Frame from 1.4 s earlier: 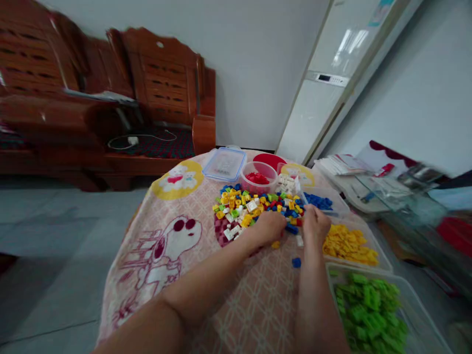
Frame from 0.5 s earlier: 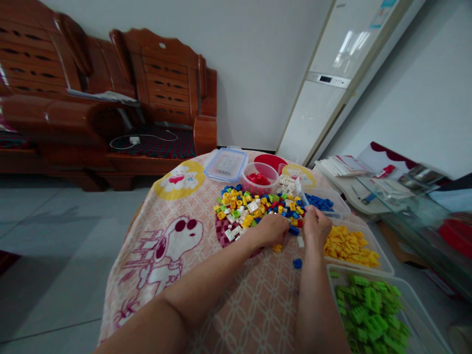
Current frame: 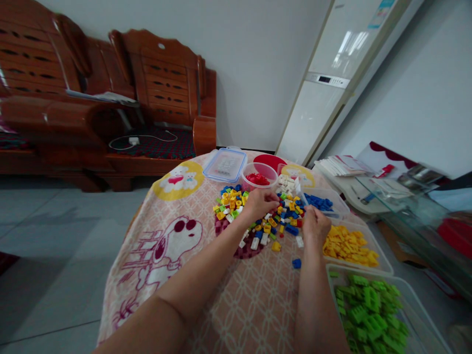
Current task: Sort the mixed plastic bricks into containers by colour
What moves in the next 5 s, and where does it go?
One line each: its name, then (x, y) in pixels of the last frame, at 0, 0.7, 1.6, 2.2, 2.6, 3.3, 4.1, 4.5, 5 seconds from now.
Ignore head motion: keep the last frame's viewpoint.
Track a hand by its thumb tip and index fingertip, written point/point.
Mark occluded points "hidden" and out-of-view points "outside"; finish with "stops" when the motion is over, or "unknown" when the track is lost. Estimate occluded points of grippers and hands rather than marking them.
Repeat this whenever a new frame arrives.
left hand: (278, 205)/(279, 204) (279, 208)/(281, 207) (277, 206)/(279, 205) (258, 185)/(258, 179) (292, 238)/(292, 235) (285, 230)/(285, 227) (301, 250)/(300, 242) (286, 237)/(290, 232) (265, 200)/(268, 193)

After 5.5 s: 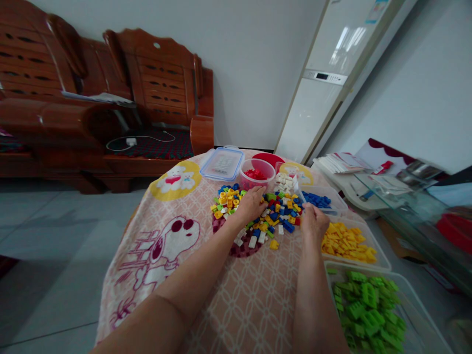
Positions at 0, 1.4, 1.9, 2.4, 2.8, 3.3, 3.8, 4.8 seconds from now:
left hand: (265, 204)/(266, 189) (283, 196)/(293, 193) (296, 243)/(291, 252) (274, 203)/(273, 211) (250, 194)/(252, 199) (243, 193)/(246, 192) (221, 192)/(221, 185) (225, 192)/(226, 186)
right hand: (308, 206)/(302, 205) (309, 206)/(302, 206) (314, 207)/(307, 204) (316, 208)/(309, 204) (317, 209)/(311, 204) (315, 209)/(309, 204) (309, 207)/(306, 203) (296, 198)/(293, 196)

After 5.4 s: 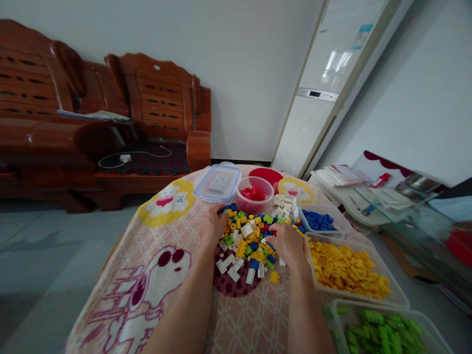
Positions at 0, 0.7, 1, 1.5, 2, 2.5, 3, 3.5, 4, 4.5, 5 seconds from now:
large white brick: (246, 229) (246, 229) (246, 229) (246, 229) (246, 229) (253, 227) (286, 208) hidden hidden hidden hidden
small white brick: hidden hidden hidden hidden hidden hidden hidden hidden hidden (258, 222) (289, 209)
right hand: (270, 236)/(269, 231) (267, 239)/(267, 238) (264, 238)/(267, 241) (289, 214)/(292, 213) (253, 227)/(252, 221) (252, 233)/(251, 227) (285, 215)/(292, 207) (272, 217)/(268, 212) (254, 230)/(248, 230) (263, 223)/(258, 220) (286, 215)/(285, 208)

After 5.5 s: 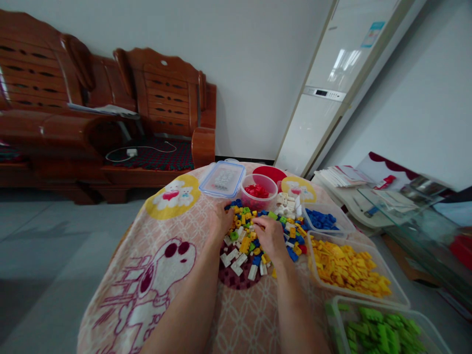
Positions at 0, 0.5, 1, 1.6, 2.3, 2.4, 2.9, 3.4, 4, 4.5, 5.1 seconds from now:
small white brick: hidden hidden (260, 227) (286, 219) hidden hidden hidden hidden hidden hidden hidden
white brick: hidden hidden hidden hidden hidden hidden hidden (259, 229) (258, 228) (255, 228) (298, 205)
right hand: (256, 225)/(250, 225) (253, 229)/(250, 232) (264, 222)/(260, 225) (289, 213)/(289, 214) (297, 209)/(299, 208) (286, 211)/(286, 210) (230, 250)/(226, 253) (270, 230)/(262, 229) (261, 228)/(257, 228) (256, 230)/(251, 230) (299, 211)/(301, 204)

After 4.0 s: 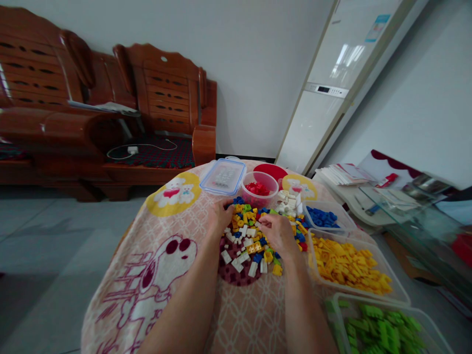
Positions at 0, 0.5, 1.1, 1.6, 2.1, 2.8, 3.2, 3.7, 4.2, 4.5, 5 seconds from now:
white brick: (259, 225) (255, 226) (299, 202) hidden hidden hidden hidden hidden hidden hidden hidden
white brick: hidden hidden hidden hidden hidden hidden (289, 226) (299, 209) hidden hidden hidden
right hand: (261, 226)/(257, 226) (256, 227)/(252, 227) (299, 209)/(302, 202) (284, 219)/(281, 222) (297, 217)/(294, 214) (294, 224)/(290, 218) (287, 225)/(285, 220) (302, 210)/(303, 203) (286, 229)/(287, 228) (289, 229)/(287, 224) (288, 241)/(282, 240)

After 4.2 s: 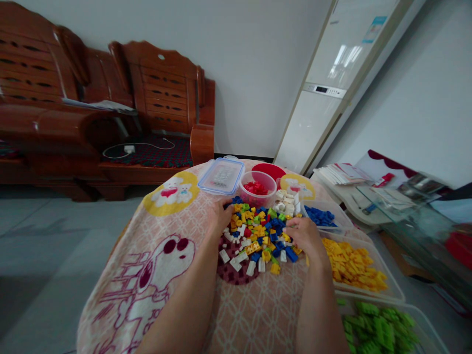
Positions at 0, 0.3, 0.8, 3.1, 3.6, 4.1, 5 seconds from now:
small white brick: hidden hidden hidden hidden (283, 225) (299, 211) hidden
right hand: (285, 229)/(285, 227) (287, 228)/(286, 223) (286, 240)/(280, 239) (286, 244)/(287, 242) (282, 224)/(284, 231) (302, 209)/(304, 206) (314, 220)/(312, 215)

